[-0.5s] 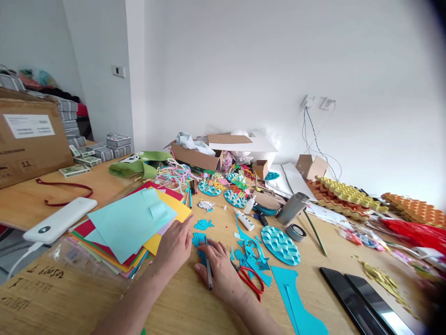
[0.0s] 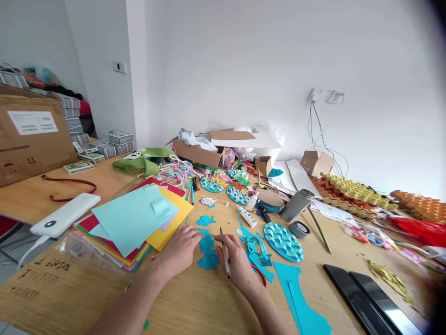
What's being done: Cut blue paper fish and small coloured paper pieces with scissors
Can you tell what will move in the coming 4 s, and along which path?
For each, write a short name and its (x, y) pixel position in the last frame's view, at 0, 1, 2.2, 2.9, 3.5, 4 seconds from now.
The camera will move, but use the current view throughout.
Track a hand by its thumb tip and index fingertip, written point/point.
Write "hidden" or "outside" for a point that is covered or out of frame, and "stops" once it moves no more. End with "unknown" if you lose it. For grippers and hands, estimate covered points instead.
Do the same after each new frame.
ballpoint pen: (225, 254) (215, 282) (209, 246) (210, 223) (212, 230) (214, 228)
blue paper fish: (205, 234) (204, 234) (201, 233) (203, 222) stops
blue paper fish: (207, 246) (206, 251) (200, 258) (206, 249) stops
large blue paper fish: (208, 262) (198, 273) stops
left hand: (190, 244)/(205, 237) (191, 249)/(204, 248) (193, 250)/(202, 254) (197, 247)/(205, 240) (197, 246)/(203, 238) (205, 244)/(207, 231)
right hand: (219, 247)/(213, 241) (212, 271)/(200, 266) (208, 240)/(198, 236) (204, 219)/(204, 215) (213, 226)/(206, 223) (215, 223)/(208, 221)

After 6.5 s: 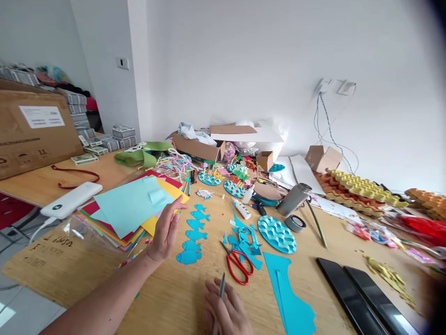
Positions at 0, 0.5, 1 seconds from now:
ballpoint pen: hidden (195, 291) (204, 287)
left hand: (177, 214)/(182, 196) (140, 191)/(152, 177) (167, 189)/(174, 182)

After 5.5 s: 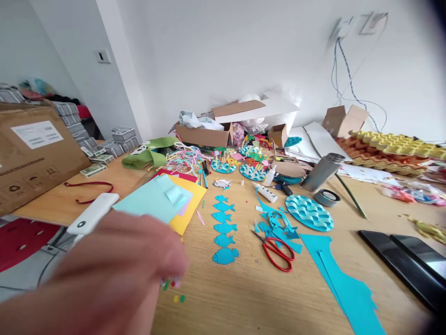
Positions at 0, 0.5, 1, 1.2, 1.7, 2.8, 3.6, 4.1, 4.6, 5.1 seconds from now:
ballpoint pen: hidden (254, 245) (247, 246) (272, 240) (243, 248) (248, 250) (247, 245) (249, 244) (246, 249) (268, 245)

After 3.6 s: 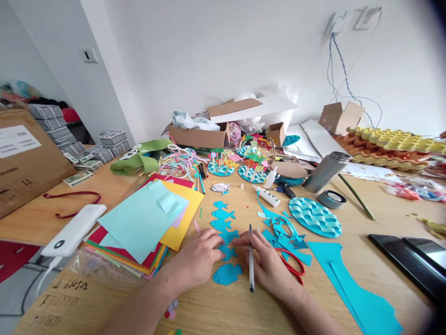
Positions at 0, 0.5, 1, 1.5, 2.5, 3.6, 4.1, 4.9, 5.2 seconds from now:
ballpoint pen: (251, 259) (253, 258) (250, 265) (274, 259) (272, 281) (259, 271) (262, 247) (268, 282) (268, 282)
left hand: (216, 256)/(226, 264) (221, 260)/(233, 263) (220, 263)/(234, 269) (219, 264)/(236, 268) (214, 246)/(229, 244) (200, 231)/(218, 220) (200, 230)/(213, 219) stops
right hand: (247, 253)/(236, 246) (247, 252)/(236, 246) (244, 254)/(232, 252) (260, 244)/(259, 251) (247, 268)/(246, 267) (245, 252)/(242, 256) (257, 238)/(250, 236) (240, 238)/(239, 233) (233, 231)/(232, 223)

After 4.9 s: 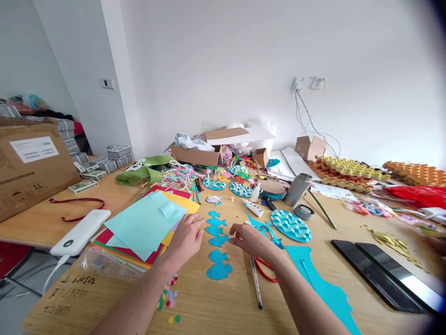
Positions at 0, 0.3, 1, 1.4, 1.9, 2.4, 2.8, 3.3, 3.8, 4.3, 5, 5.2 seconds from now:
blue paper fish: (218, 241) (218, 241) (216, 225) (212, 226) (209, 222) (207, 222) (214, 227) (216, 241) stops
left hand: (198, 229)/(207, 220) (198, 230)/(208, 220) (208, 228)/(205, 207) (206, 223)/(203, 207) (212, 229)/(207, 209) (208, 227)/(206, 209) (201, 214)/(194, 202) (198, 215)/(196, 204) (198, 217)/(199, 206) (199, 218)/(203, 211) stops
right hand: (232, 240)/(231, 236) (225, 237)/(225, 231) (221, 229)/(227, 227) (217, 230)/(219, 228) (213, 229)/(219, 233) (214, 225)/(217, 230) (220, 222)/(223, 228) (225, 237)/(221, 239) (225, 236)/(226, 238) (225, 235)/(224, 237) (227, 230)/(215, 229) (227, 235)/(213, 234)

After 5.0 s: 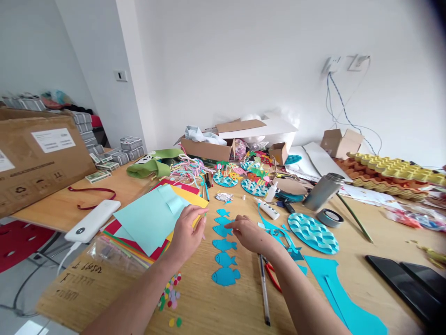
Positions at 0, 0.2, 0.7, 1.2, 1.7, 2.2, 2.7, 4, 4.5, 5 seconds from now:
blue paper fish: (222, 231) (221, 231) (221, 232) (221, 232) (221, 232) (221, 232) (221, 232) (221, 233) (247, 193) hidden
left hand: (204, 216)/(211, 211) (204, 217)/(211, 211) (205, 218)/(212, 212) (207, 221)/(214, 215) (208, 224)/(216, 219) (208, 226)/(216, 221) (208, 225)/(217, 221) (210, 226)/(220, 222) stops
right hand: (236, 231)/(223, 228) (236, 237)/(220, 234) (237, 230)/(224, 225) (240, 224)/(228, 214) (240, 224)/(227, 214) (238, 223)/(227, 213) (236, 223)/(226, 221) (226, 228)/(227, 221) (250, 197)/(251, 194) unknown

